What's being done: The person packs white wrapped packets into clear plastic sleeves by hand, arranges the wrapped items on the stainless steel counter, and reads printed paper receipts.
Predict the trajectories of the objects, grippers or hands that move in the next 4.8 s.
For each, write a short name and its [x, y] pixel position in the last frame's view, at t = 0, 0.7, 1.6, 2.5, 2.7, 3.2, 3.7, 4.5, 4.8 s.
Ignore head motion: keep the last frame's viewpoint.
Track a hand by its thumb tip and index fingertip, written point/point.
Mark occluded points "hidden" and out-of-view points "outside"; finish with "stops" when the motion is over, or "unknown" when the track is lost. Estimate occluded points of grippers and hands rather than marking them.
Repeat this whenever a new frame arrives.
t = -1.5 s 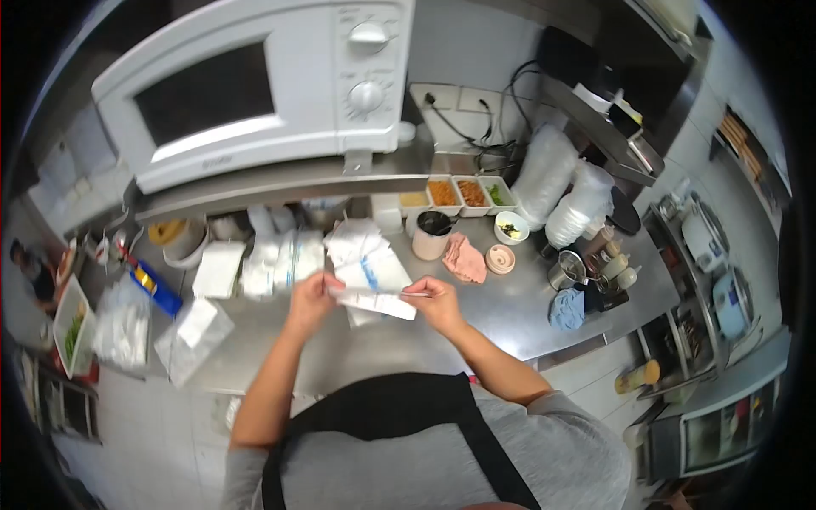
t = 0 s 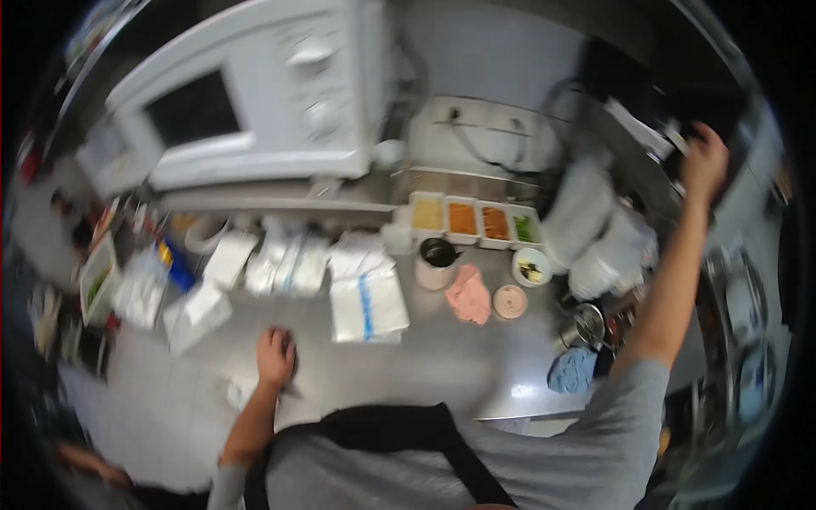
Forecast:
clear plastic sleeve with white packet: [196, 312] [196, 312] [188, 310] [168, 297] [177, 302] [200, 333] [206, 325] [214, 324] [210, 315]
left hand: [291, 347]/[285, 334] [238, 353]/[233, 337] [159, 342]/[156, 340] [128, 303]/[127, 297] [139, 303]/[141, 301] [172, 360]/[170, 353] [165, 337]/[167, 342] [183, 330]/[182, 327] [193, 331]/[194, 328]
right hand: [697, 140]/[698, 122] [444, 232]/[431, 215] [204, 331]/[199, 320] [176, 286]/[177, 283] [185, 281]/[185, 278] [220, 334]/[213, 330] [217, 314]/[223, 316] [216, 311]/[222, 303] [203, 318]/[200, 303]

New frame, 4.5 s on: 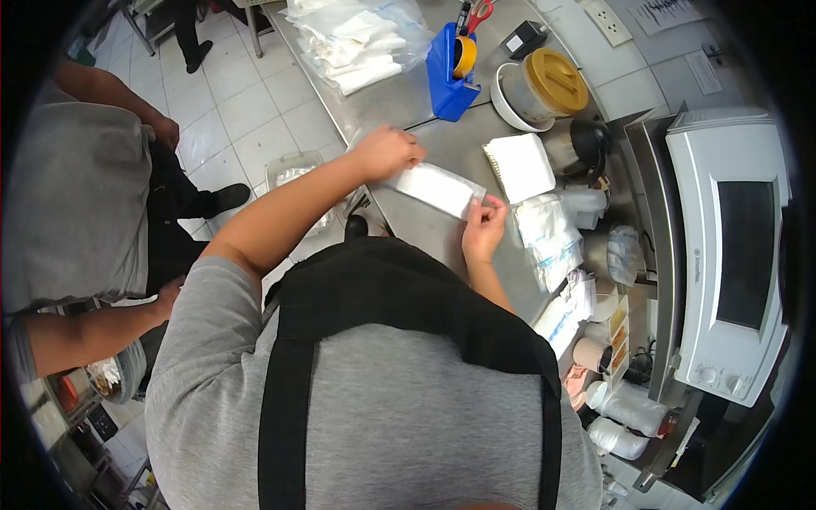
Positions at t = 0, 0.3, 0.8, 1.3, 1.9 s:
clear plastic sleeve with white packet: [435, 189] [445, 180] [462, 190] [468, 189] [468, 187]
left hand: [407, 165]/[409, 161] [418, 181]/[420, 178] [419, 205]/[430, 202] [438, 210]/[456, 206] [439, 223]/[454, 211]
right hand: [472, 201]/[482, 200] [469, 209]/[486, 194] [470, 236]/[465, 221] [453, 244]/[446, 228] [451, 232]/[461, 236]

